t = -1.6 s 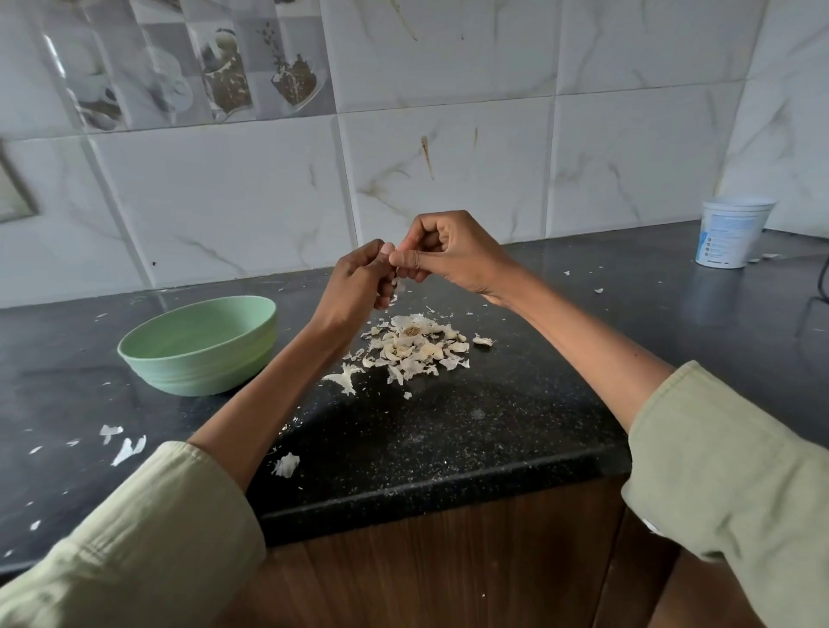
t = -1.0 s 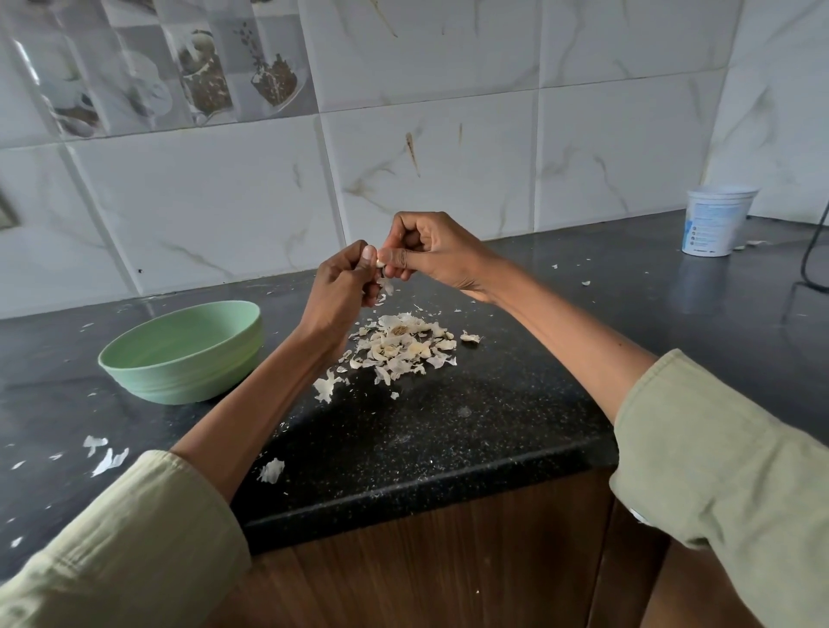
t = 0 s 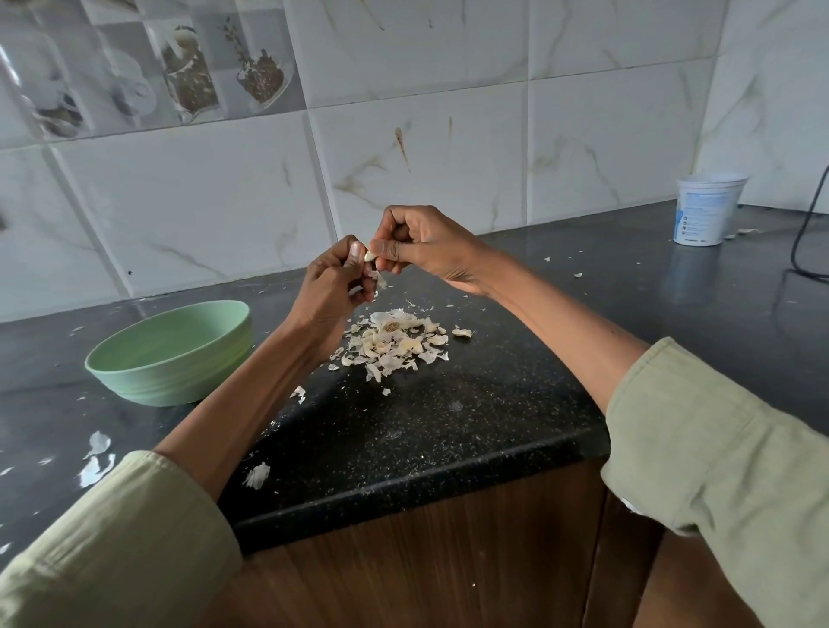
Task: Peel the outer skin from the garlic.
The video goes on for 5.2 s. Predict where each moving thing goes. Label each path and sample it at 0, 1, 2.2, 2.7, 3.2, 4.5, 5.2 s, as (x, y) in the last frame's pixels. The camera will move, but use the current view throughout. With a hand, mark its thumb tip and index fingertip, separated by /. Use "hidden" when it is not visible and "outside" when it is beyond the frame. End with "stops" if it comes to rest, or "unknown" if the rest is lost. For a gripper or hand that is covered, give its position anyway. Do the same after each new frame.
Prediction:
left hand: (365, 255)/(368, 269) (360, 240)/(363, 259) (386, 257)/(372, 269) (368, 279)/(369, 288) (383, 276)/(373, 285) (370, 264)/(373, 278) (391, 274)/(365, 260)
right hand: (373, 253)/(379, 251) (375, 250)/(376, 247) (380, 250)/(383, 259) (378, 270)/(386, 274) (378, 268)/(387, 267) (383, 260)/(374, 246) (387, 267)/(380, 241)

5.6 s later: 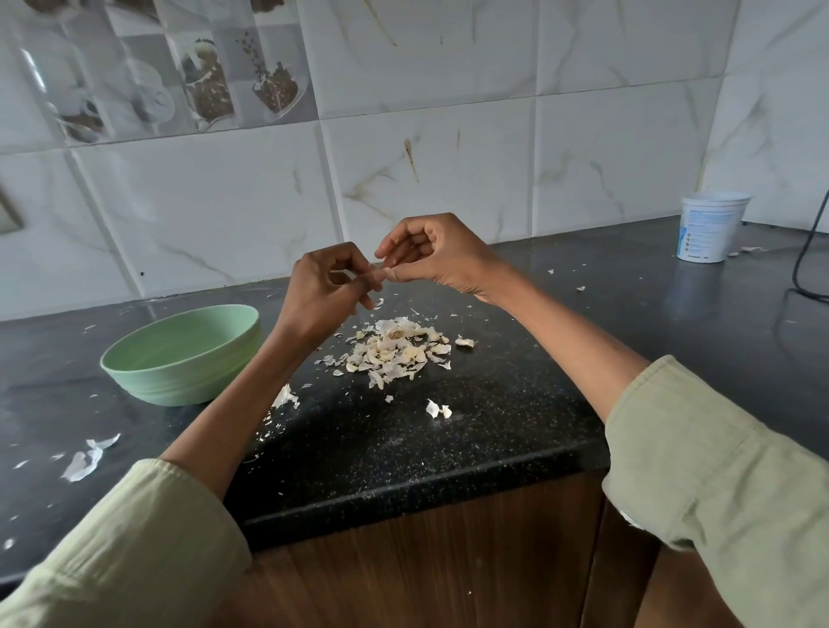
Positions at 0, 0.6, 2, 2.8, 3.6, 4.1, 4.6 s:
garlic clove: (380, 271) (369, 270) (376, 299) hidden hidden hidden hidden
garlic clove: hidden hidden hidden (429, 337) (409, 299) (392, 297) (386, 299)
left hand: (384, 274)/(371, 283) (354, 269)/(362, 294) (366, 292)/(374, 296) (255, 279)/(253, 289) (411, 309)/(402, 305) (392, 297)/(384, 300) (387, 300)/(381, 299)
right hand: (389, 278)/(387, 256) (384, 279)/(382, 241) (395, 294)/(401, 304) (430, 338)/(432, 329) (415, 301)/(414, 293) (426, 368)/(421, 357) (393, 301)/(392, 294)

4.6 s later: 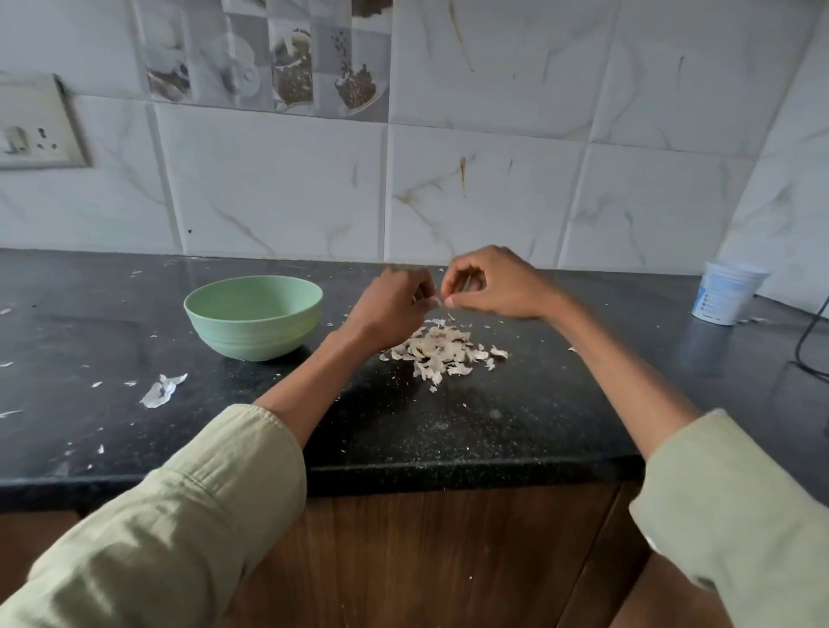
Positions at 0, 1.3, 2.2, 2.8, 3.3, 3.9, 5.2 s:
garlic clove: (437, 300) (427, 308) (436, 284) stops
left hand: (434, 302)/(429, 300) (429, 309)/(432, 311) (440, 291)/(432, 294) (434, 288)/(428, 284) (427, 284)/(427, 291) (441, 280)/(436, 281) (434, 281)/(429, 284)
right hand: (446, 304)/(446, 297) (462, 333)/(465, 325) (443, 287)/(444, 280) (442, 286)/(447, 277) (439, 285)/(443, 277) (447, 277)/(446, 273) (437, 280)/(441, 279)

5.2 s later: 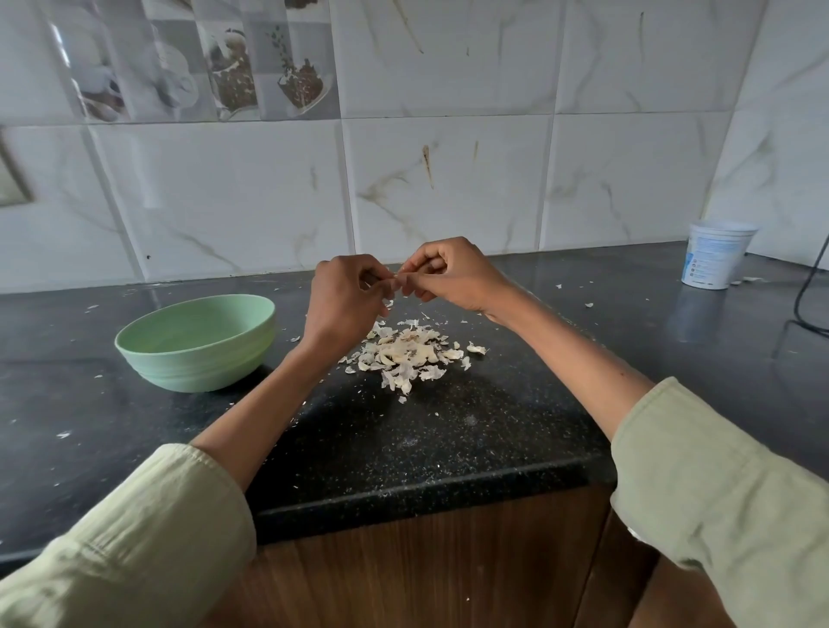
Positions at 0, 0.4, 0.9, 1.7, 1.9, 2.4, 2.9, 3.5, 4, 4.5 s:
garlic clove: (396, 280) (396, 279) (395, 265) (393, 266) (390, 267) (395, 263) (388, 264) (387, 263) (391, 262) (401, 253)
left hand: (396, 280)/(391, 284) (389, 283)/(382, 287) (392, 269)/(391, 274) (387, 265)/(387, 272) (385, 267)/(387, 274) (394, 275)/(396, 292) (376, 269)/(381, 285) (379, 264)/(384, 284) (376, 262)/(385, 281) (387, 273)/(389, 271)
right hand: (399, 279)/(405, 277) (399, 282)/(406, 284) (396, 279)/(403, 263) (397, 270)/(406, 265) (395, 273)/(404, 266) (403, 268)/(405, 258) (396, 269)/(401, 264) (394, 267)/(405, 266) (398, 266)/(394, 259) (405, 262)/(402, 249)

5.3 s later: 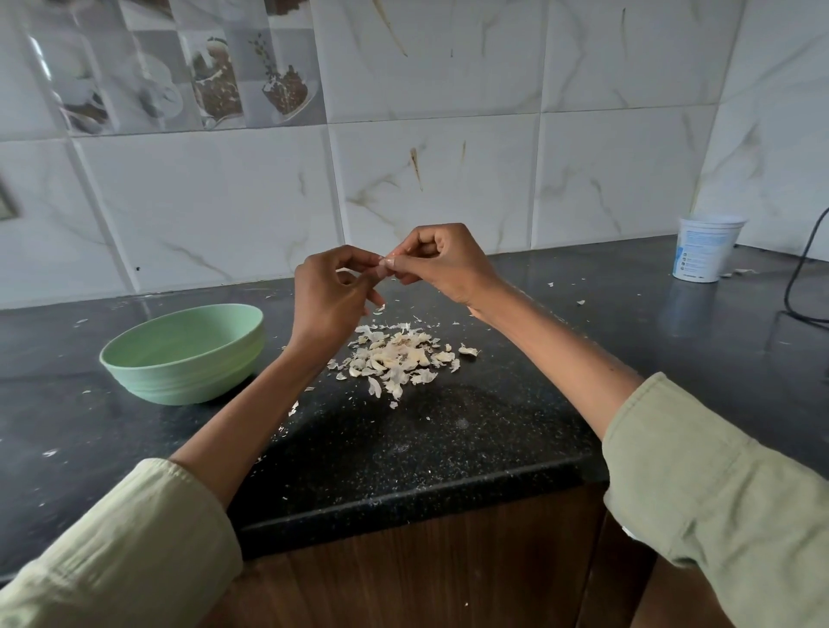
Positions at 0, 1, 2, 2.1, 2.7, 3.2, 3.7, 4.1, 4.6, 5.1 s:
garlic clove: (386, 263) (390, 266) (369, 264) (373, 268) (381, 268) (378, 272) (379, 272) (383, 273) stops
right hand: (391, 265)/(395, 263) (392, 276)/(397, 276) (387, 286)/(403, 267) (383, 288)/(394, 266) (388, 271)/(390, 272) (393, 255)/(403, 286) (384, 275)/(387, 272) (388, 276)/(392, 277) (385, 277)/(390, 278) (391, 276)/(400, 275)

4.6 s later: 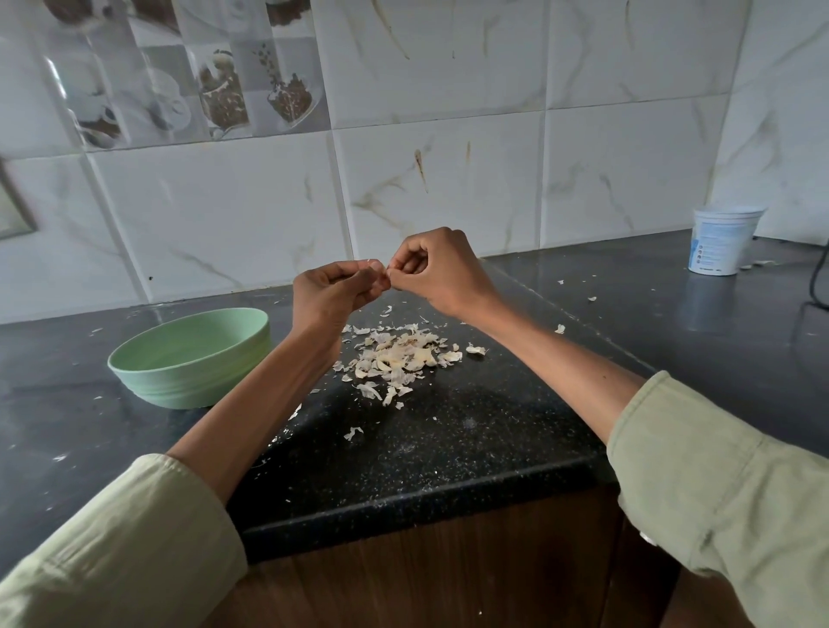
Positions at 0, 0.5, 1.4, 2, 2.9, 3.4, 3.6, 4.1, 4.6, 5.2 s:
left hand: (378, 271)/(377, 273) (385, 277)/(384, 272) (388, 273)/(383, 268) (396, 284)/(393, 280) (386, 284)/(387, 277) (365, 273)/(377, 273) (369, 272)/(377, 276) (378, 270)/(370, 276) (366, 278)/(376, 272) (379, 261)/(362, 307)
right hand: (389, 277)/(394, 278) (396, 276)/(405, 274) (396, 275)/(401, 282) (386, 278)/(398, 286) (389, 274)/(393, 286) (385, 261)/(386, 293) (386, 266)/(387, 298) (386, 267)/(381, 298) (388, 266)/(378, 295) (391, 261)/(384, 275)

